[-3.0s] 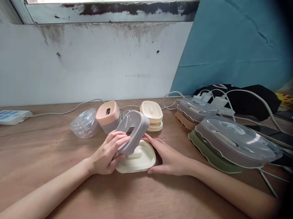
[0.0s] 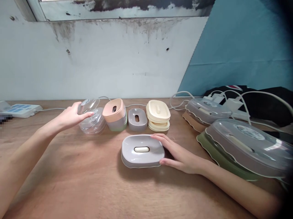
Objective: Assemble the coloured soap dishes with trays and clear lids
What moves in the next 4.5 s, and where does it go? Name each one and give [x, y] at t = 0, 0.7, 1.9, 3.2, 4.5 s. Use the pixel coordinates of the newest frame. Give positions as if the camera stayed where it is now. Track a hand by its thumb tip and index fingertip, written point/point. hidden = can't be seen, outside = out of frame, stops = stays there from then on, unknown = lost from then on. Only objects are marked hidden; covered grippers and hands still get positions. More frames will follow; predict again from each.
grey soap dish: [142, 151] [143, 153] [141, 158] [144, 158] [177, 118]
clear lid with sticker: [89, 106] [139, 142] [142, 152] [144, 152] [179, 115]
left hand: [94, 111]/[83, 103] [128, 165]/[133, 135] [130, 167]/[140, 145] [132, 177]/[140, 158] [137, 181]/[145, 153]
right hand: [158, 161]/[150, 137] [157, 168]/[148, 135] [160, 169]/[150, 136] [160, 172]/[150, 138] [174, 126]/[184, 118]

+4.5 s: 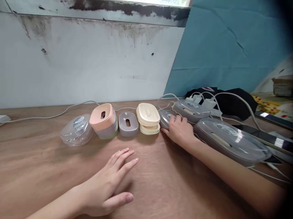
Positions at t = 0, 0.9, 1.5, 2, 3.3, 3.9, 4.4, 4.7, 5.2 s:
grey soap dish: [167, 120] [172, 124] stops
cream soap tray: [148, 114] [148, 114] [148, 114] [148, 114] [133, 129] [135, 160] stops
grey soap dish: [128, 123] [128, 123] [128, 123] [128, 123] [128, 123] [128, 123] [128, 123] [128, 123] [130, 114]
left hand: [132, 196]/[139, 161] [130, 181]/[134, 153] [130, 180]/[133, 154] [130, 180]/[132, 154] [122, 164]/[121, 139] [125, 176]/[130, 149] [124, 178]/[129, 146] [129, 154]/[130, 136] [138, 128]/[134, 123]
right hand: [164, 128]/[172, 119] [142, 179]/[131, 155] [142, 178]/[130, 156] unknown

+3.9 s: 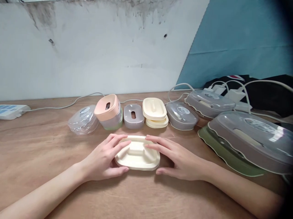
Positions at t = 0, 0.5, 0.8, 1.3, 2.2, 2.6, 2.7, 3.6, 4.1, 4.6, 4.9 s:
grey soap dish: [134, 116] [134, 116] [134, 116] [136, 106] [125, 125] [128, 129] [131, 133] [137, 150] stops
left hand: [127, 167]/[133, 141] [126, 169]/[132, 138] [131, 146]/[134, 128] [144, 121]/[140, 116] [118, 148]/[125, 135] [118, 152]/[127, 137] [120, 158]/[132, 143] [125, 169]/[135, 155] [126, 171]/[137, 160] [126, 176]/[135, 139] [127, 171]/[131, 135]

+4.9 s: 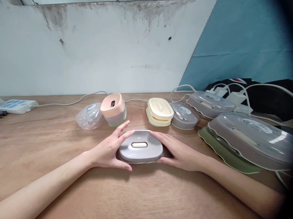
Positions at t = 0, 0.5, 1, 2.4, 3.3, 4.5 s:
grey soap dish: [141, 147] [140, 147] [140, 147] [140, 149] [139, 150] [153, 132]
clear lid with sticker: [90, 113] [91, 113] [90, 112] [141, 145] [140, 144] [153, 127]
left hand: [131, 163]/[136, 130] [97, 111]/[82, 105] [94, 106]/[81, 103] [129, 164]/[141, 146] [129, 163]/[136, 142] [128, 160]/[128, 126]
right hand: [156, 160]/[149, 133] [157, 160]/[149, 132] [157, 160]/[149, 133] [157, 160]/[155, 125] [156, 162]/[149, 130] [162, 146]/[166, 120]

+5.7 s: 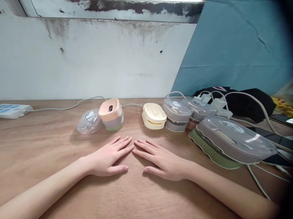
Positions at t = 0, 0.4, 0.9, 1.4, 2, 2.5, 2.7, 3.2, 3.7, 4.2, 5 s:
cream soap tray: [155, 112] [155, 112] [155, 112] [155, 112] [152, 112] [132, 152] [135, 152] [134, 151] [134, 151] [134, 151] [135, 145]
pink soap dish: [110, 109] [110, 109] [110, 109] [110, 109] [110, 109] [110, 109] [110, 109] [110, 109] [110, 102] [121, 126] [135, 147]

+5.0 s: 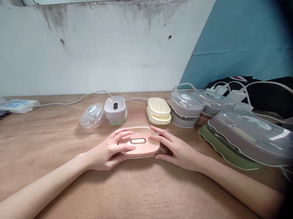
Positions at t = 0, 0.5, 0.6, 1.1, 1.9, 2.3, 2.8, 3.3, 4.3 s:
pink soap dish: [138, 143] [138, 143] [139, 143] [139, 143] [139, 143] [137, 143] [138, 145] [149, 148] [208, 149]
clear lid with sticker: [92, 114] [92, 114] [94, 113] [91, 107] [126, 130] [138, 137] [138, 138] [151, 142] [209, 144]
left hand: [126, 155]/[137, 149] [102, 121]/[99, 108] [100, 119]/[89, 108] [101, 120]/[85, 103] [121, 149]/[122, 123] [130, 159]/[139, 134] [128, 158]/[137, 136] [134, 157]/[136, 128] [134, 155]/[138, 139]
right hand: [156, 155]/[149, 137] [159, 152]/[149, 134] [159, 151]/[149, 133] [159, 152]/[149, 133] [158, 152]/[149, 133] [157, 150]/[154, 122] [157, 151]/[150, 132] [159, 162]/[148, 148] [165, 156]/[158, 135]

